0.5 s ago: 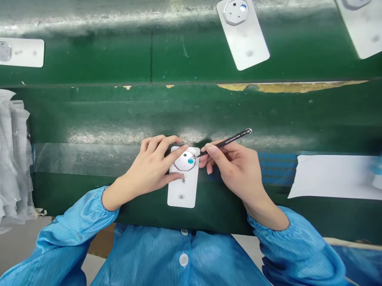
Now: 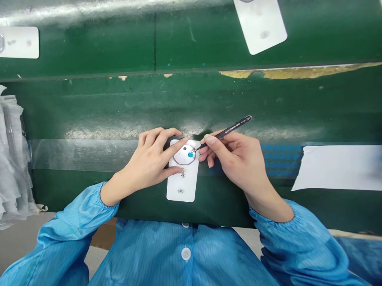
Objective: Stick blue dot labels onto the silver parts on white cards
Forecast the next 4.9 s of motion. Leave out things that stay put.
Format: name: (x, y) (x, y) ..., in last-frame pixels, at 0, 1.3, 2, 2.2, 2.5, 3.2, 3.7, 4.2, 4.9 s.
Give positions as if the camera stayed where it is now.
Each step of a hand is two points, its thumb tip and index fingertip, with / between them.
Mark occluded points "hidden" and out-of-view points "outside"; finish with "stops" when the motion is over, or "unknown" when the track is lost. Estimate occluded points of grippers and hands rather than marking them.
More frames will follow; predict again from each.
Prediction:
black tweezers: (223, 133) (257, 153) (189, 180) (187, 179) (191, 177) (191, 175) (185, 204) (205, 164) (250, 69)
white card with silver disc: (183, 171) (184, 172) (183, 172) (183, 172) (183, 172) (183, 173) (183, 175) (201, 137) outside
white card with silver disc: (18, 42) (18, 42) (18, 42) (18, 42) (18, 42) (18, 42) (18, 42) (43, 35) (26, 2)
blue dot label: (190, 155) outside stops
left hand: (183, 170)/(187, 141) (183, 169)/(187, 145) (184, 169)/(185, 143) (184, 169)/(186, 143) (183, 169)/(184, 143) (181, 167)/(184, 143) (181, 162)/(182, 132) (69, 60)/(31, 41) (43, 30)/outside
right hand: (203, 136)/(203, 146) (229, 151)/(215, 155) (203, 172)/(190, 158) (203, 172)/(189, 156) (203, 172)/(194, 156) (203, 171)/(193, 155) (179, 209)/(183, 179) unknown

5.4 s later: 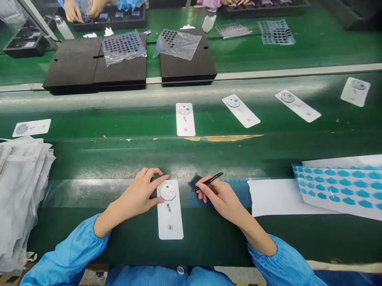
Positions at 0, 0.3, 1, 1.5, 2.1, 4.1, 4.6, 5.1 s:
black tweezers: (208, 181) (208, 183) (193, 179) (193, 179) (192, 179) hidden hidden hidden
white card with silver disc: (169, 210) (170, 209) (166, 206) (164, 204) (164, 204) (157, 212) (154, 217) (165, 223)
blue dot label: hidden hidden (164, 186) (162, 189) (163, 188) hidden hidden (169, 225)
left hand: (161, 199)/(169, 178) (163, 202)/(169, 182) (167, 206)/(171, 185) (168, 205)/(171, 185) (169, 205)/(172, 187) (170, 210)/(170, 186) (171, 212)/(170, 184) (174, 213)/(167, 176)
right hand: (198, 183)/(196, 188) (198, 185)/(197, 191) (181, 181)/(182, 188) stops

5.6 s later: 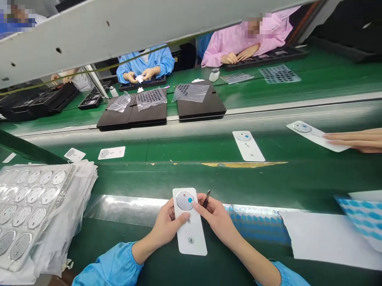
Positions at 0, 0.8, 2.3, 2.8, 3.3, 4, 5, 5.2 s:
black tweezers: (207, 199) (207, 203) (234, 191) (238, 197) (233, 215) (227, 206) (207, 198) (207, 197)
white card with silver disc: (189, 222) (193, 222) (204, 143) stops
white card with silver disc: (112, 153) (112, 153) (123, 152) hidden hidden (187, 232) (190, 233) (190, 232)
blue dot label: (190, 200) hidden (200, 136) stops
blue dot label: hidden hidden hidden hidden hidden (210, 223) (194, 215) (194, 216)
left hand: (190, 215)/(189, 202) (192, 219)/(190, 207) (121, 146)/(107, 146) unknown
right hand: (192, 203)/(192, 206) (192, 205)/(192, 211) (226, 189)/(213, 184) (230, 199)/(223, 204) (225, 216)/(223, 225) (218, 205)/(217, 214) (196, 199)/(200, 208) (196, 199)/(200, 207)

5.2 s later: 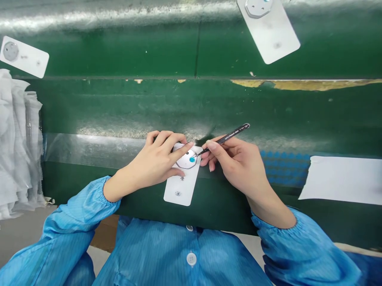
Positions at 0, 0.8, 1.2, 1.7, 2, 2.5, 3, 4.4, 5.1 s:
black tweezers: (224, 139) (224, 139) (225, 139) (225, 139) (225, 139) (233, 168) (192, 185) (194, 177) (207, 177)
left hand: (181, 171)/(190, 146) (183, 171)/(191, 147) (183, 172)/(191, 146) (183, 172)/(191, 146) (184, 171)/(193, 148) (186, 172)/(190, 144) (187, 172)/(189, 147) (185, 170)/(188, 146) (178, 165)/(185, 135)
right hand: (205, 142)/(204, 151) (206, 141)/(204, 149) (206, 142)/(204, 150) (205, 142)/(204, 149) (206, 142)/(204, 150) (222, 163)/(209, 160) (203, 176)/(190, 160) (205, 173)/(195, 158) (208, 175)/(201, 163)

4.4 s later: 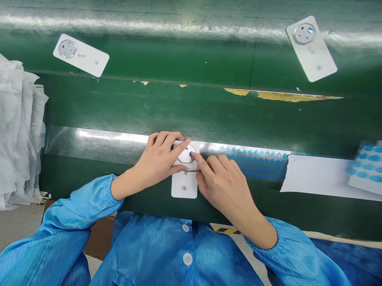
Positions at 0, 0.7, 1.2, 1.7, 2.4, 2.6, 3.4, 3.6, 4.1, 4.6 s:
black tweezers: (193, 171) (205, 170) (201, 181) (299, 32) (260, 130) (259, 132) (251, 135) (229, 134) stops
white card with silver disc: (185, 169) (180, 168) (169, 160) (266, 8) (275, 30) stops
white card with silver disc: (81, 55) (81, 55) (81, 55) (98, 60) (191, 131) (200, 169) (192, 168) (192, 167) (193, 164) (194, 164)
blue dot label: (192, 153) (192, 153) (229, 78) outside (286, 8) stops
blue dot label: hidden hidden hidden hidden hidden hidden (216, 150) (201, 149) stops
left hand: (185, 165)/(188, 143) (177, 161)/(186, 132) (172, 140)/(161, 131) (102, 59)/(64, 38) (184, 119)/(185, 92) (195, 159)/(209, 142) (183, 168)/(192, 145) (184, 167)/(192, 144) stops
right hand: (203, 167)/(194, 154) (206, 168)/(200, 157) (187, 172)/(192, 186) (283, 25)/(265, 66) (247, 132)/(235, 139) (248, 132)/(235, 139) (236, 135)/(228, 143) (214, 135)/(210, 145) stops

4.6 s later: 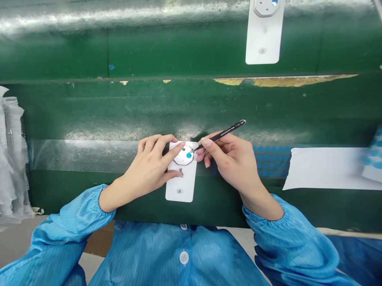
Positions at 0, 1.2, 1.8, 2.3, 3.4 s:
black tweezers: (220, 135) (185, 179) (188, 177) (188, 175) (219, 140)
left hand: (178, 170)/(184, 146) (180, 171)/(182, 144) (180, 171)/(180, 144) (179, 171)/(180, 145) (174, 173)/(175, 144)
right hand: (200, 139)/(199, 146) (200, 173)/(189, 158) (200, 173)/(191, 157) (204, 174)/(190, 156) (225, 137)/(210, 128)

